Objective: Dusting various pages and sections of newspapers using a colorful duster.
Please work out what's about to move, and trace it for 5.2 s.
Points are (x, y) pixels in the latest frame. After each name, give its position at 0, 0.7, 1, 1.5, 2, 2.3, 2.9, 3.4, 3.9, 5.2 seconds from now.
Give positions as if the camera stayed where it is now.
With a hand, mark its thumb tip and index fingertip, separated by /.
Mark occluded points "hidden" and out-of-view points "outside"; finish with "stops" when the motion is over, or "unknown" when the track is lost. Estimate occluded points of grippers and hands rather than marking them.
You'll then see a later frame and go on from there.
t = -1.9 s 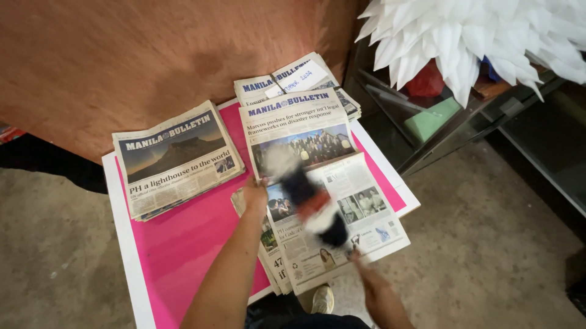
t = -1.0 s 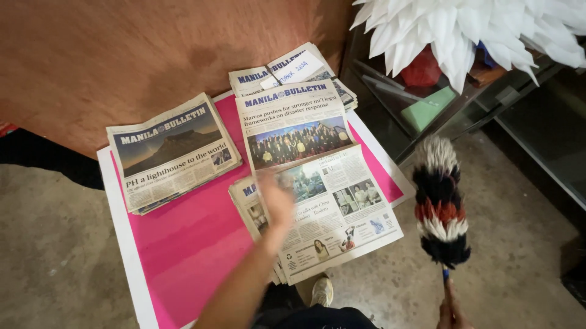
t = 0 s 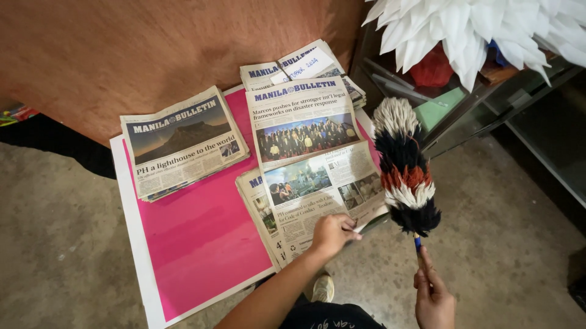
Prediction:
black, white and red duster: (407, 180) (347, 171) (341, 172) (235, 256) (218, 219) (208, 205) (208, 162) (291, 142) (363, 149) (426, 202)
Manila Bulletin newspaper with Marcos headline: (316, 163) (295, 172) (270, 176) (260, 181) (260, 183) (257, 183) (259, 182) (264, 181) (270, 181) (268, 177)
left hand: (356, 232)/(354, 226) (259, 234)/(251, 224) (210, 268)/(210, 262) (202, 294)/(205, 298) (206, 294)/(211, 302) (206, 295)/(210, 302) (206, 296)/(210, 301) (218, 285)/(242, 311) (321, 280)/(320, 253) (322, 268)/(320, 263)
right hand: (419, 277)/(422, 255) (378, 256)/(373, 230) (369, 251)/(365, 230) (321, 273)/(300, 262) (299, 237)/(274, 224) (288, 215)/(265, 205) (284, 205)/(259, 180) (336, 210)/(328, 182) (383, 223)/(383, 199) (423, 288)/(439, 273)

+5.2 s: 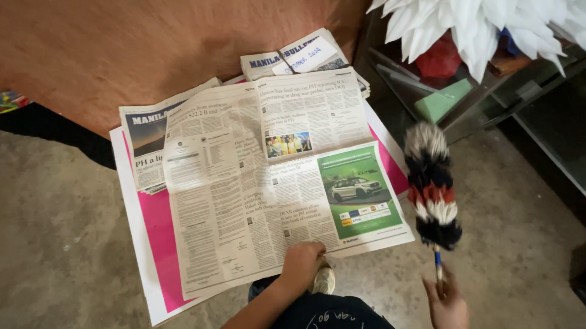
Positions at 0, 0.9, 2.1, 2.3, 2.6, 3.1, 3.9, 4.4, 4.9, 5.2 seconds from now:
black, white and red duster: (431, 196) (304, 172) (407, 115) (400, 108) (384, 101) (345, 140) (238, 250) (243, 117) (291, 114) (332, 144)
left hand: (324, 261)/(322, 256) (338, 254)/(339, 244) (332, 226)/(334, 219) (342, 230)/(341, 227) (343, 232)/(338, 233) (218, 250)/(223, 253) (213, 271)/(211, 271) stops
right hand: (426, 283)/(443, 267) (376, 235)/(372, 223) (387, 222)/(406, 213) (367, 218)/(388, 222) (363, 205)/(376, 215) (363, 210)/(362, 216) (310, 239)/(316, 237) (288, 162)/(296, 167) (322, 173)/(326, 179) (364, 208)/(366, 208)

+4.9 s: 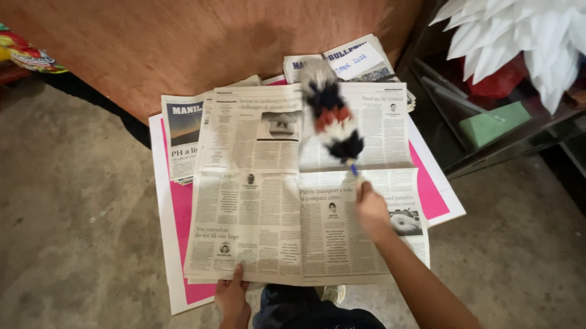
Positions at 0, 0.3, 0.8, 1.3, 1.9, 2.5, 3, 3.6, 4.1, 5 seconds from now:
black, white and red duster: (332, 119) (369, 153) (341, 197) (336, 239) (454, 175) (433, 149) (469, 150) (415, 149) (416, 150) (423, 162)
Manila Bulletin newspaper with Marcos headline: (299, 174) (301, 175) (304, 175) (303, 176) (305, 175) (307, 176) (307, 177) (308, 177) (309, 176) (317, 178)
left hand: (237, 268)/(235, 267) (235, 267)/(237, 268) (304, 278)/(301, 260) (345, 285)/(346, 277) (344, 279)/(342, 268) (343, 274)/(345, 268) (368, 279)/(360, 268) (395, 229)/(394, 235) (389, 235)/(389, 233) (278, 226)/(274, 220)
right hand: (359, 183)/(361, 189) (397, 224)/(399, 223) (391, 265)/(390, 273) (398, 311)/(401, 313) (444, 266)/(447, 268) (426, 248)/(432, 245) (422, 251)/(430, 237) (398, 260)/(414, 250) (400, 262)/(411, 251) (425, 251)/(416, 249)

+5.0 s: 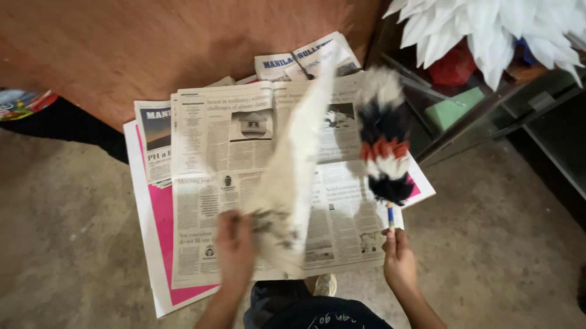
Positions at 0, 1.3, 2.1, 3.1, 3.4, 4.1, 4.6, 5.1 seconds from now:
black, white and red duster: (385, 151) (227, 157) (311, 170) (319, 221) (411, 207) (428, 146) (417, 138) (410, 136)
Manila Bulletin newspaper with Marcos headline: (284, 172) (275, 182) (273, 177) (276, 167) stops
left hand: (248, 221)/(244, 216) (172, 273)/(170, 275) (303, 281)/(301, 259) (317, 266)/(310, 257) (311, 265)/(310, 255) (354, 265)/(343, 245) (378, 243)/(378, 224) (375, 246)/(380, 230)
right hand: (391, 235)/(384, 234) (292, 181)/(297, 183) (357, 226)/(355, 234) (379, 290)/(380, 293) (426, 289)/(427, 295) (403, 235)/(411, 227) (389, 229)/(406, 222) (389, 223)/(400, 226)

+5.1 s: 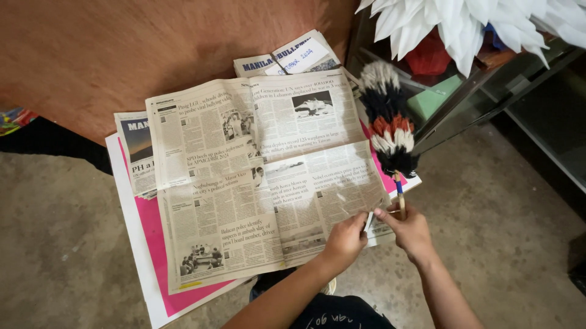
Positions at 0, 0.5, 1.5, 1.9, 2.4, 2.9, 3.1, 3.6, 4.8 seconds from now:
black, white and red duster: (391, 126) (402, 128) (394, 135) (397, 151) (315, 164) (227, 178) (220, 136) (348, 116) (413, 207)
Manila Bulletin newspaper with Marcos headline: (266, 167) (267, 165) (265, 167) (268, 176) (267, 183) (265, 185) (264, 182) (268, 183) (264, 177)
left hand: (364, 235)/(368, 220) (373, 237)/(380, 220) (295, 196)/(293, 190) (177, 245)/(178, 248) (175, 282)/(178, 284) (172, 285)/(178, 284) (173, 285)/(179, 285) (175, 285)/(179, 284) (301, 273)/(289, 243)
right hand: (376, 213)/(388, 215) (392, 218)/(399, 217) (396, 224)/(407, 225) (399, 232)/(407, 236) (365, 228)/(373, 219) (292, 181)/(301, 185) (270, 169)/(282, 170) (363, 173)/(364, 185) (430, 281)/(431, 289)

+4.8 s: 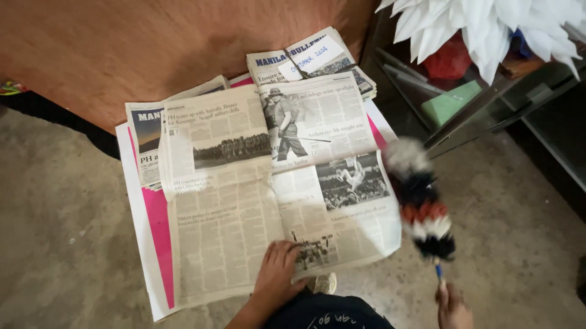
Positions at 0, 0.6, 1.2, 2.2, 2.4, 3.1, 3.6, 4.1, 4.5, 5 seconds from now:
black, white and red duster: (424, 212) (411, 149) (402, 135) (410, 158) (408, 157) (243, 180) (292, 130) (298, 185) (350, 198) (425, 207)
left hand: (308, 277)/(296, 246) (346, 277)/(342, 250) (379, 257)/(376, 231) (179, 272)/(187, 277) (179, 288)/(179, 282) (180, 296)/(183, 294) (181, 294)/(184, 292) (182, 291)/(182, 290) (190, 284)/(172, 286) (308, 286)/(306, 248)
right hand: (439, 289)/(439, 297) (403, 240)/(408, 228) (388, 230)/(398, 222) (400, 239)/(407, 239) (402, 238)/(410, 236) (314, 188)/(312, 187) (336, 175)/(340, 180) (351, 243)/(349, 249) (393, 276)/(392, 280) (432, 287)/(435, 290)

